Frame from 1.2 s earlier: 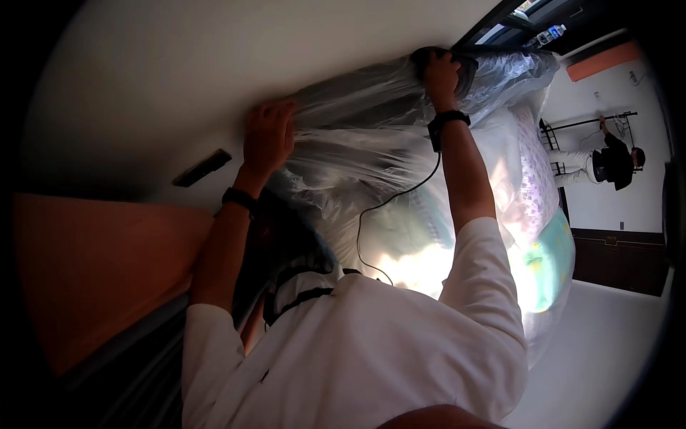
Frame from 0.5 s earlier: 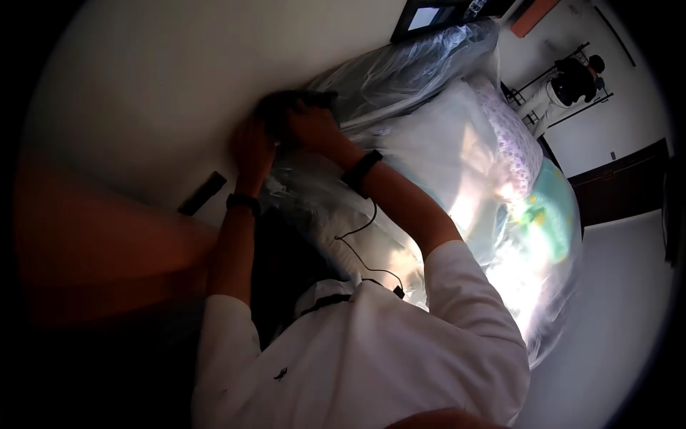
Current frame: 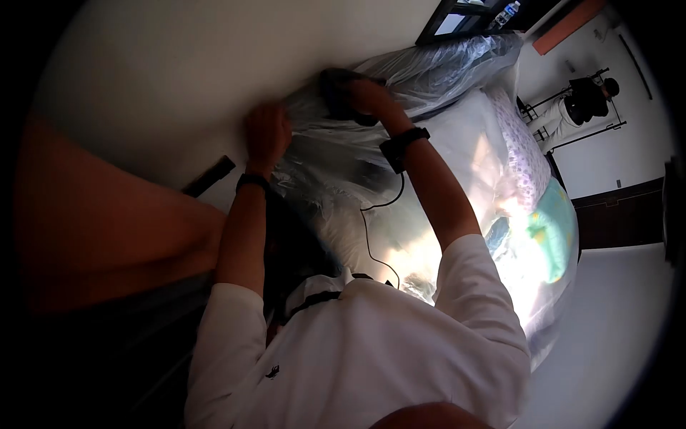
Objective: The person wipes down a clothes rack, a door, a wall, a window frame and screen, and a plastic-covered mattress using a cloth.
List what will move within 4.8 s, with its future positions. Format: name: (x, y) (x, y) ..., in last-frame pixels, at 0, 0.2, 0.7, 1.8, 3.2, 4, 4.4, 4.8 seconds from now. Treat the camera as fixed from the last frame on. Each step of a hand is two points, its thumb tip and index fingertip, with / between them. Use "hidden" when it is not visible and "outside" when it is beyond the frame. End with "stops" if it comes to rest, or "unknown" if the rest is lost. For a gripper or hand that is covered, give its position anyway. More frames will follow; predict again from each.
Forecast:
blue and gray cloth: (345, 94) (305, 124) (339, 107) (332, 110) (447, 212) (452, 275) (487, 241) (502, 203)
left hand: (288, 122)/(286, 114) (286, 130)/(282, 119) (264, 130)/(270, 115) (296, 147)/(270, 125) (319, 177)/(308, 131) (467, 249)/(464, 241) (505, 236)/(502, 228) (458, 183)/(459, 167)
right hand: (333, 106)/(329, 101) (314, 122)/(309, 114) (360, 83)/(362, 77) (353, 104)/(347, 93) (460, 216)/(468, 205) (452, 284)/(457, 272) (476, 265)/(485, 247) (501, 204)/(505, 192)

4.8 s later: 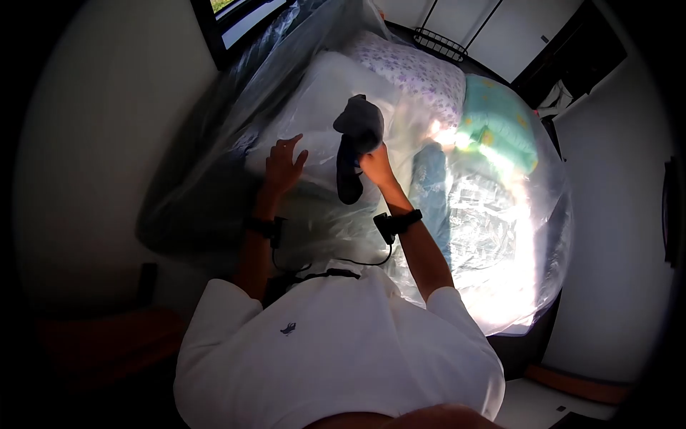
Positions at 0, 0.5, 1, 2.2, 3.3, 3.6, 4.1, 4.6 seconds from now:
blue and gray cloth: (357, 137) (368, 156) (316, 152) (344, 154) (327, 171) (338, 190) (317, 147) (361, 158)
left hand: (306, 152)/(300, 136) (307, 171)/(298, 149) (300, 179)/(289, 140) (315, 164)/(315, 144) (314, 187)/(316, 167) (323, 193)/(325, 176) (280, 140)/(278, 127) (296, 148)/(276, 130)
right hand: (357, 139)/(352, 125) (372, 160)/(382, 154) (303, 190)/(307, 175) (359, 173)/(356, 158) (349, 189)/(348, 175) (362, 195)/(363, 182) (299, 165)/(296, 140) (362, 172)/(364, 149)

